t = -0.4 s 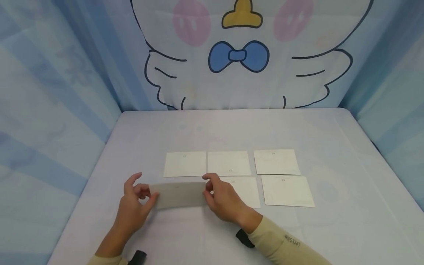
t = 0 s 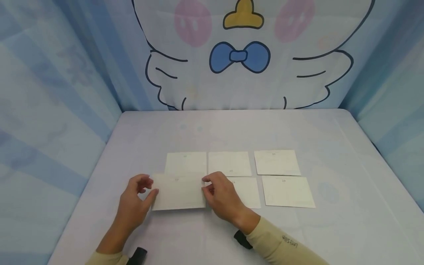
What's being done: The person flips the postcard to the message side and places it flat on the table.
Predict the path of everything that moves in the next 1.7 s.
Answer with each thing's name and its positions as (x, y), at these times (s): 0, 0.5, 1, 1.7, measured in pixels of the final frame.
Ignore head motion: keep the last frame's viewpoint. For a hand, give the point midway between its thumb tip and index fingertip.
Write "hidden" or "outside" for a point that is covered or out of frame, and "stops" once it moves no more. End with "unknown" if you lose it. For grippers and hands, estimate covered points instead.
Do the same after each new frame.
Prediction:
left hand: (155, 183) (161, 184) (166, 187) (165, 188)

